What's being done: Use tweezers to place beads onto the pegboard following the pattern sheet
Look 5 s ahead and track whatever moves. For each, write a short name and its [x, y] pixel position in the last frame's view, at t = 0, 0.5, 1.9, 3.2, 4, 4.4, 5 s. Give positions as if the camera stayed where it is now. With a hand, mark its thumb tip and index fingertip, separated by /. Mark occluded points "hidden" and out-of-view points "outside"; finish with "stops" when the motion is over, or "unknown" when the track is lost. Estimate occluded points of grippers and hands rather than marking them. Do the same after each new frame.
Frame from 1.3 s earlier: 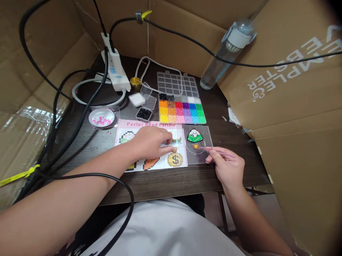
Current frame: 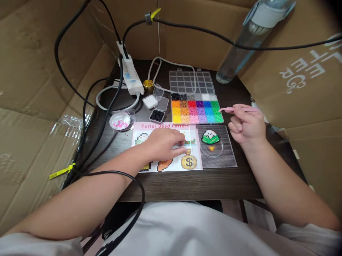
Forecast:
pink tweezers: [239, 110] [228, 114] [224, 114] [229, 113] [235, 114] [233, 118] [241, 117]
right hand: [232, 104]/[232, 108] [223, 113]/[223, 116] [220, 114]/[215, 118] [222, 112]/[222, 116] [232, 107]/[231, 101] [230, 109]/[232, 108] [242, 102]/[235, 110]

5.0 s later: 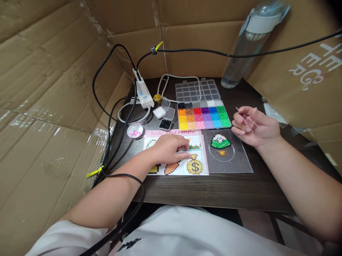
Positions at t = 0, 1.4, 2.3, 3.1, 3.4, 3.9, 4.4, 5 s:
pink tweezers: [246, 119] [242, 115] [243, 112] [242, 112] [243, 115] [239, 115] stops
right hand: [245, 105]/[240, 113] [235, 112]/[239, 101] [239, 107]/[239, 110] [237, 106]/[236, 107] [233, 111]/[237, 110] [231, 117]/[231, 114] stops

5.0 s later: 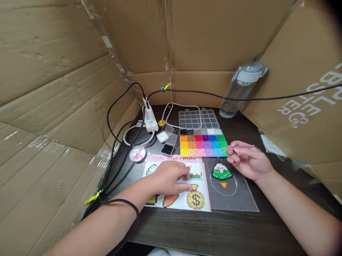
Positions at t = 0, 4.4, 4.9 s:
pink tweezers: [239, 147] [255, 160] [250, 146]
right hand: [233, 150]/[233, 147] [257, 148]/[258, 158] [258, 135]/[252, 143]

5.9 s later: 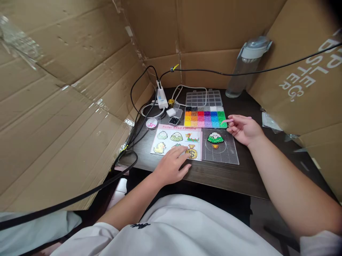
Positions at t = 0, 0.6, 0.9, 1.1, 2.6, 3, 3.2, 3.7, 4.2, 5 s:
left hand: [189, 164]/[192, 156] [191, 167]/[194, 159] [192, 167]/[193, 160] [192, 166]/[193, 160] [211, 190]/[224, 181] [208, 189]/[223, 179] [208, 187]/[222, 178] [207, 187]/[220, 177] [209, 181]/[221, 174] [207, 182]/[219, 172]

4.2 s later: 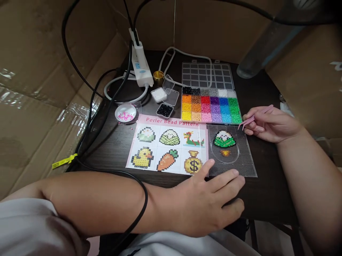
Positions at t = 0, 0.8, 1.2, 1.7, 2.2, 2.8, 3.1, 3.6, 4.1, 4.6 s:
left hand: [224, 212]/[239, 199] [217, 208]/[232, 191] [216, 208]/[231, 190] [216, 207]/[231, 190] [217, 208]/[232, 190] [236, 227]/[220, 169] [241, 209]/[218, 154] [196, 153]/[211, 142] [194, 153]/[205, 148] [193, 155]/[204, 149]

